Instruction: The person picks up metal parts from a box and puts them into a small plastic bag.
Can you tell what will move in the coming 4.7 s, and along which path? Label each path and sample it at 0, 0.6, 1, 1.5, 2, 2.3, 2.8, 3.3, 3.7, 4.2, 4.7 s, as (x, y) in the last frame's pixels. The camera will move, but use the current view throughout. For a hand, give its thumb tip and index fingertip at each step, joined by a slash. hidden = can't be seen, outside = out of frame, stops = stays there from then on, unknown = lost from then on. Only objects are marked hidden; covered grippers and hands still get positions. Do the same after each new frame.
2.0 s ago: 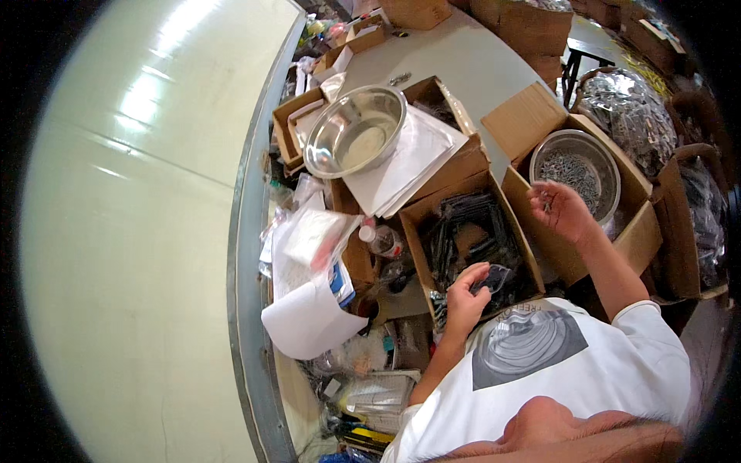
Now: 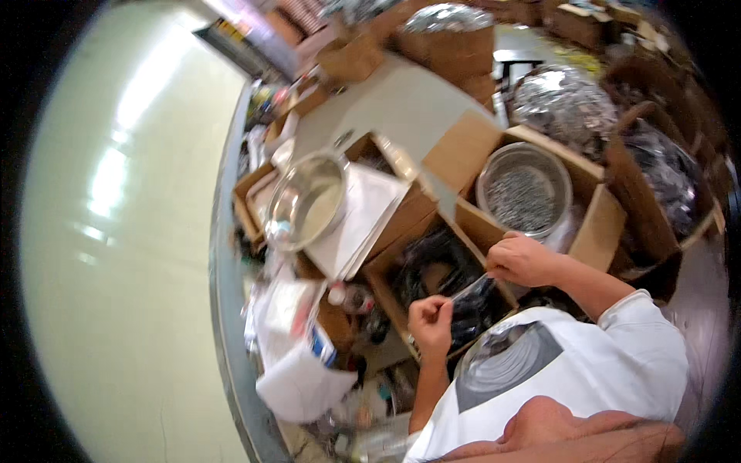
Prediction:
small clear plastic bag: hidden hidden (552, 232) (548, 192) (472, 267) (466, 279) (469, 304) (452, 329) (455, 325) stops
left hand: (449, 301)/(436, 309) (462, 295)/(453, 289) (464, 302)/(455, 295) (490, 300)/(485, 291) (467, 293)/(483, 286) (472, 297)/(479, 297) (475, 303)/(470, 307) (433, 326)/(426, 325) (438, 337)/(443, 332) (437, 334)/(441, 327) (434, 335)/(440, 324)
right hand: (497, 272)/(500, 263) (573, 224)/(564, 212) (558, 220)/(564, 214) (563, 188)/(562, 181) (488, 297)/(481, 292) (482, 302)/(473, 293) (486, 297)/(478, 299) (471, 335)/(467, 329) (455, 255)/(453, 254) (447, 258)/(434, 250) (468, 248)/(460, 248)

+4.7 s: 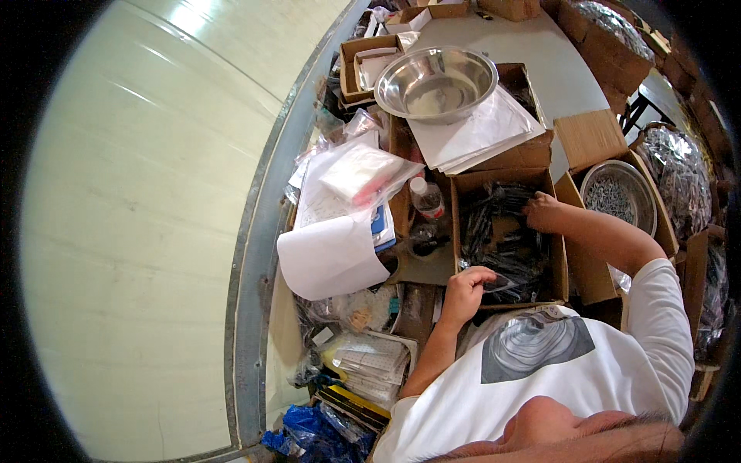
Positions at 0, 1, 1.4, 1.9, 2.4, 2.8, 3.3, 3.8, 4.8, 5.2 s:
small clear plastic bag: (505, 282) (525, 267) (524, 272) (519, 272) (522, 275) (521, 274) (523, 274) (523, 274) (521, 272) (529, 268)
handful of small silver screws: hidden hidden hidden (620, 201) (622, 215) (620, 221) (619, 222) (618, 229) hidden hidden
bunch of black metal strips: (524, 213) (524, 272) (522, 276) (517, 277) (520, 279) (519, 278) (520, 278) (521, 278) (526, 272) (528, 269)
left hand: (479, 283)/(490, 277) (516, 274)/(522, 251) (513, 277)/(520, 253) (507, 277)/(515, 255) (507, 278)/(515, 257) (507, 278)/(516, 258) (507, 280)/(516, 257) (508, 279)/(517, 256) (519, 275)/(527, 258) (520, 275)/(523, 262)
right hand: (541, 226)/(533, 221) (550, 227)/(542, 219) (597, 234)/(598, 211) (625, 192)/(617, 192) (631, 206)/(620, 196) (626, 222)/(620, 202) (624, 223)/(620, 204) (621, 225)/(618, 214) (537, 255)/(524, 260) (545, 277)/(547, 270)

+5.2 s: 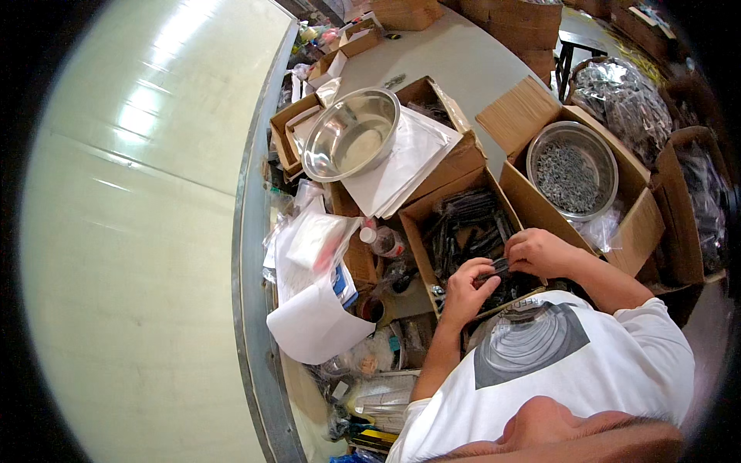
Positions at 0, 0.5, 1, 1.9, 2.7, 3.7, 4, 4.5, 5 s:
small clear plastic bag: (496, 270) (498, 272) (531, 245) hidden hidden hidden hidden hidden hidden
small clear plastic bag: hidden hidden hidden (594, 231) (517, 238) (500, 275) (490, 285) (477, 296) (493, 293)
bunch of black metal strips: (496, 271) (512, 260) (531, 246) hidden hidden hidden hidden hidden hidden
left hand: (491, 280)/(489, 266) (493, 267)/(485, 270) (486, 260)/(478, 260) (501, 270)/(498, 266) (520, 260)/(522, 254) (507, 273)/(503, 278) (472, 273)/(468, 282) (453, 300)/(461, 294) (474, 300)/(483, 290)
right hand: (514, 272)/(514, 264) (506, 273)/(504, 264) (557, 233)/(566, 229) (602, 227)/(602, 224) (520, 235)/(515, 226) (512, 273)/(508, 268) (506, 302)/(504, 293) (506, 240)/(501, 236) (488, 236)/(482, 239)

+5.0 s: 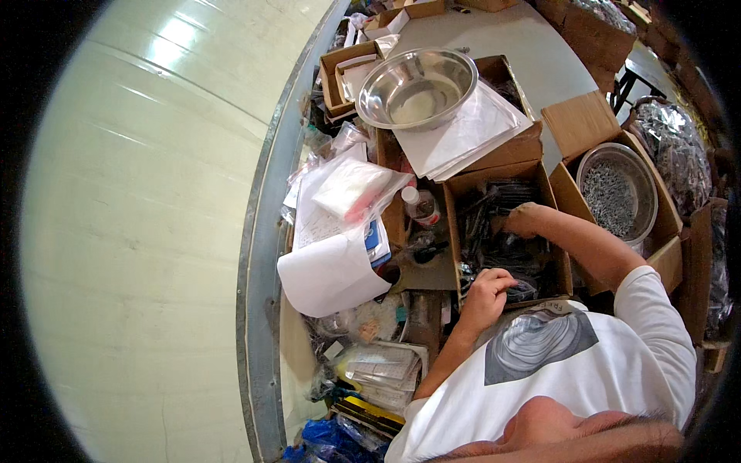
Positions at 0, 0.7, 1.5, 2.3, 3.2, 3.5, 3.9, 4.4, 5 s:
small clear plastic bag: (520, 288) (519, 286) (529, 287) (519, 267) (532, 274) (533, 275) (532, 275) (537, 271) (540, 273)
handful of small silver screws: hidden hidden hidden hidden (619, 191) (626, 192) (631, 200) (590, 219) (629, 207)
bunch of black metal strips: hidden hidden hidden (522, 262) (529, 279) (530, 279) (530, 278) (535, 274) (537, 276)
left hand: (501, 290)/(511, 282) (500, 286)/(510, 277) (517, 291)/(526, 281) (524, 275)/(527, 253) (521, 279)/(528, 256) (521, 277)/(528, 256) (521, 278)/(528, 257) (529, 278)/(536, 255) (528, 275)/(535, 255)
right hand: (522, 230)/(515, 231) (505, 231)/(503, 228) (475, 249)/(472, 249) (525, 276)/(521, 259) (627, 190)/(621, 182) (639, 191)/(628, 175) (639, 199)/(629, 178) (610, 202)/(584, 191) (640, 194)/(629, 182)

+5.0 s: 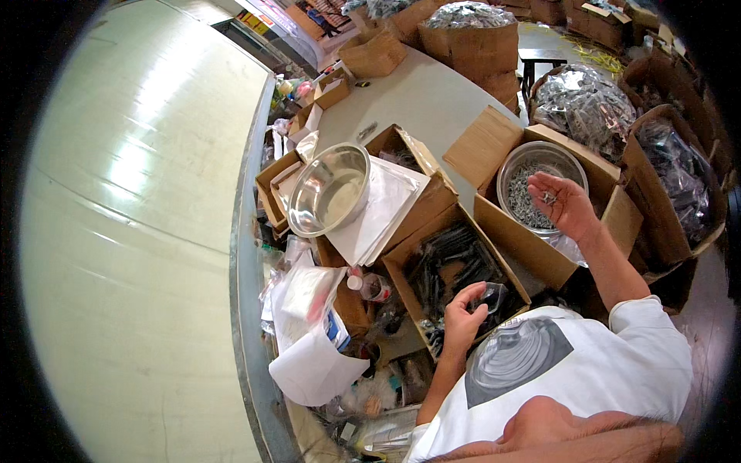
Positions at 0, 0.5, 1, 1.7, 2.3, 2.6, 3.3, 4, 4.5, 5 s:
small clear plastic bag: (492, 299) (488, 296) (484, 294) (486, 308) (488, 312) (490, 314) (640, 151) hidden hidden hidden
small clear plastic bag: hidden hidden hidden hidden hidden hidden hidden (574, 238) (493, 268) (478, 293)
bunch of black metal strips: (491, 302) (488, 299) (484, 296) hidden hidden hidden (642, 156) hidden hidden hidden
left hand: (482, 305)/(482, 286) (481, 297)/(479, 286) (481, 301)/(477, 290) (476, 306)/(477, 299) (478, 300)/(468, 306) (479, 301)/(465, 312) (464, 294)/(455, 291) (483, 297)/(478, 292) (501, 287)/(506, 285) (499, 304)/(498, 308)
right hand: (553, 180)/(537, 176) (471, 320)/(463, 310) (494, 307)/(493, 298) (494, 308)/(492, 300) (490, 304)/(489, 295) (494, 305)/(492, 298) (655, 153)/(658, 149) (582, 227)/(585, 227) (508, 249)/(511, 256) (506, 302)/(501, 294)

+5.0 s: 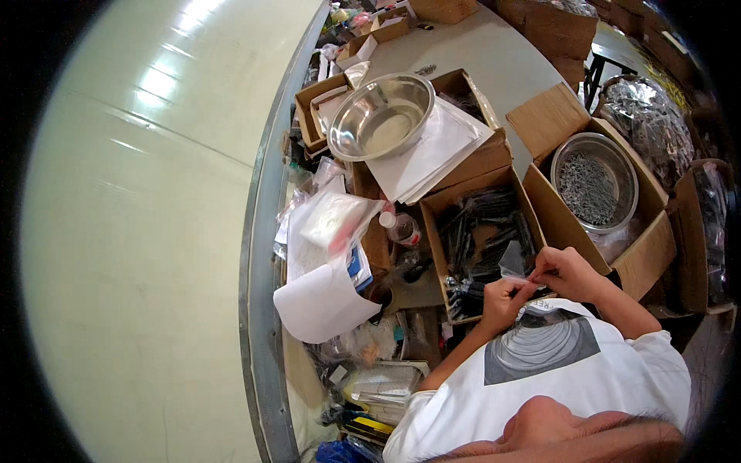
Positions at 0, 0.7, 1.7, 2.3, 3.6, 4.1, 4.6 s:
small clear plastic bag: (514, 265) (492, 295) (505, 306) (502, 309) (499, 277) (521, 286) (514, 295)
bunch of black metal strips: hidden hidden hidden (480, 238) (511, 274) (519, 282) hidden
left hand: (532, 283)/(527, 287) (475, 303)/(475, 298) (484, 315)/(493, 307) (482, 317)/(491, 310) (498, 279)/(497, 260) (521, 293)/(528, 265) (504, 301)/(515, 279)
right hand: (539, 283)/(537, 273) (503, 279)/(498, 275) (494, 241)/(489, 234) (490, 237)/(486, 237) (521, 284)/(510, 271) (530, 293)/(517, 277) (530, 299)/(516, 287)

